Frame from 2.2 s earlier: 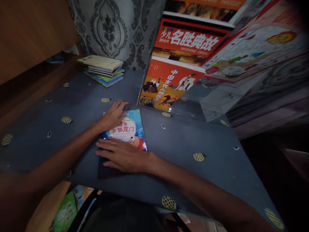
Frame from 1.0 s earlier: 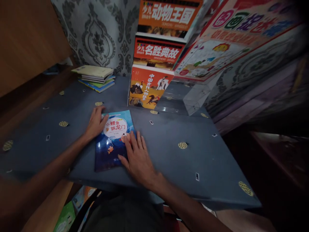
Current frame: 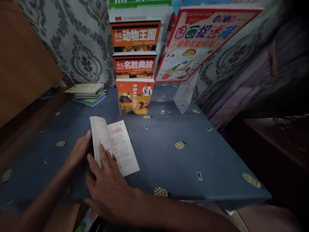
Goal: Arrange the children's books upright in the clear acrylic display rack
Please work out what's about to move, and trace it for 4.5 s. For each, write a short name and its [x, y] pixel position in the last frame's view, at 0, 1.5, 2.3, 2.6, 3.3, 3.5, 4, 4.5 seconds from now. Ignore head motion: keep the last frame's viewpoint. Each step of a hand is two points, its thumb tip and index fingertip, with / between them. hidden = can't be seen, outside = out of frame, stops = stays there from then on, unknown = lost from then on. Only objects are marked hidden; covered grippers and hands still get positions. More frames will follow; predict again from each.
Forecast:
blue picture book with carp cover: [110, 150] [111, 151] [113, 151] [112, 150] [111, 151] [114, 151] [119, 151] [118, 150]
right hand: [82, 202]/[88, 172] [124, 149]/[121, 136] [119, 190]/[118, 165] [119, 188]/[113, 166] [119, 190]/[109, 171] [126, 188]/[127, 163] [132, 186]/[128, 164] [134, 187]/[125, 167]

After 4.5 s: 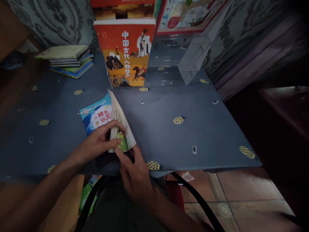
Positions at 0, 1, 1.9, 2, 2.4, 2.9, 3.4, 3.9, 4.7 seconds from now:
left hand: [124, 139]/[126, 132] [120, 145]/[129, 122] [119, 145]/[129, 119] [120, 145]/[129, 119] [128, 143]/[134, 119] [129, 141]/[134, 118] [128, 140]/[133, 117] [127, 140]/[133, 118] [132, 138]/[140, 129]
right hand: [125, 163]/[113, 145] [131, 157]/[125, 140] [129, 157]/[123, 141] [129, 156]/[123, 141] [128, 152]/[127, 140] [129, 151]/[128, 139] [139, 141]/[135, 143] [144, 143]/[140, 144] [144, 142]/[140, 146]

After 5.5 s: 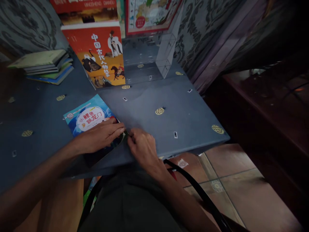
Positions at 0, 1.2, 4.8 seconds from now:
blue picture book with carp cover: [95, 129] [96, 130] outside
left hand: [124, 129]/[122, 136] [104, 117]/[106, 114] outside
right hand: [131, 135]/[128, 137] [124, 136]/[122, 137] outside

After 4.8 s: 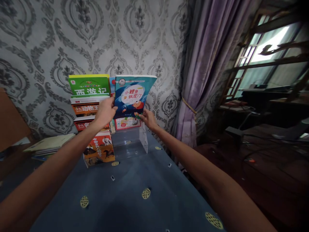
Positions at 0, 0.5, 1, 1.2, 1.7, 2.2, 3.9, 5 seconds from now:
blue picture book with carp cover: [132, 98] [129, 100] [127, 103] [127, 103] [129, 108] [128, 111] stops
right hand: [137, 114]/[137, 112] [137, 116]/[137, 116] [138, 119]/[139, 119] [138, 119]/[139, 119] [139, 120]/[138, 117] [140, 119]/[138, 115] [138, 114]/[140, 115] [138, 115]/[141, 116]

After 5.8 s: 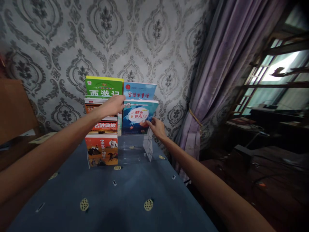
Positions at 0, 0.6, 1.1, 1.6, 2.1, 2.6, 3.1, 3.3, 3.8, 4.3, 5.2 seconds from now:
cream and green paperback: [42, 138] [42, 138] [42, 138] [42, 138] [53, 138] [50, 141] [35, 190] [39, 219] [45, 227] [51, 224] [57, 222]
right hand: [146, 121]/[148, 123] [148, 123]/[149, 120] [129, 169]/[125, 168] unknown

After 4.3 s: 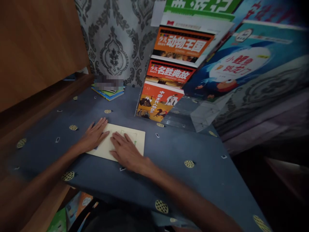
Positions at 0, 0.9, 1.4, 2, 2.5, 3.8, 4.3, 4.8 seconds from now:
cream and green paperback: [116, 143] [119, 143] [117, 143] [122, 162] [122, 147] [127, 150] stops
left hand: [107, 132]/[107, 122] [109, 156]/[113, 134] [104, 155]/[111, 146] [115, 151]/[108, 158] [125, 126]/[114, 129] [129, 151]/[131, 136] [119, 146]/[118, 130] [115, 146]/[108, 137]
right hand: [111, 150]/[109, 138] [124, 167]/[133, 140] [129, 168]/[132, 144] [152, 157]/[145, 160] [152, 137]/[148, 140] [147, 140]/[140, 132] [147, 142]/[141, 133] [152, 159]/[153, 149]

